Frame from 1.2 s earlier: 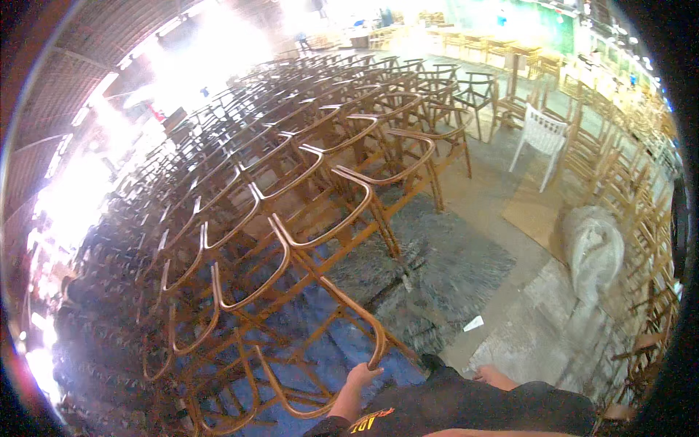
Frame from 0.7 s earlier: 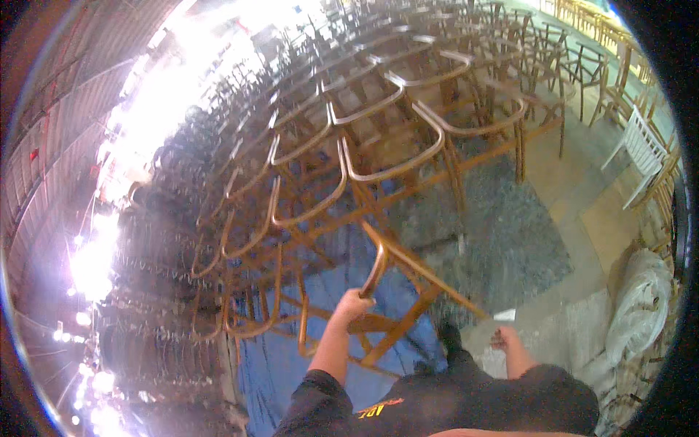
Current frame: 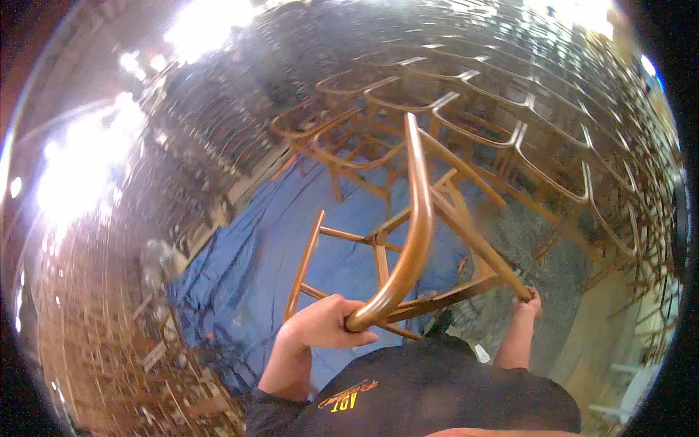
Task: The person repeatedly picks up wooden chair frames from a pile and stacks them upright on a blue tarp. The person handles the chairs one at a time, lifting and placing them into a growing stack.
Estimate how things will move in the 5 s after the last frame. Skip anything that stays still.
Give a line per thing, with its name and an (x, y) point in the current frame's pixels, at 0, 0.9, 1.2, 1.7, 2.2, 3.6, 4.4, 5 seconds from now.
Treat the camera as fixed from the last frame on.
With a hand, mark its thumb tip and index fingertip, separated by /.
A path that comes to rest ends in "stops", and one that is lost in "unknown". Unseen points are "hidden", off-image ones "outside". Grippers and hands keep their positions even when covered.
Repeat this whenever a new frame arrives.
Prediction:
wooden chair frame with curved backrest: (413, 251) (185, 373) (177, 341) (137, 302) (128, 312) (130, 358) (135, 361) (136, 363)
left hand: (369, 340)/(362, 328) (224, 379)/(195, 368) (196, 326)/(193, 324) (143, 289)/(141, 290) (130, 326)/(129, 328) (145, 369)/(145, 373) (153, 372)/(153, 377) (153, 375)/(154, 380)
right hand: (533, 284)/(530, 286) (188, 354)/(192, 347) (172, 314)/(175, 312) (214, 243)/(229, 244) (139, 238)/(142, 239) (122, 316)/(122, 314) (124, 317)/(126, 317) (127, 318)/(128, 318)

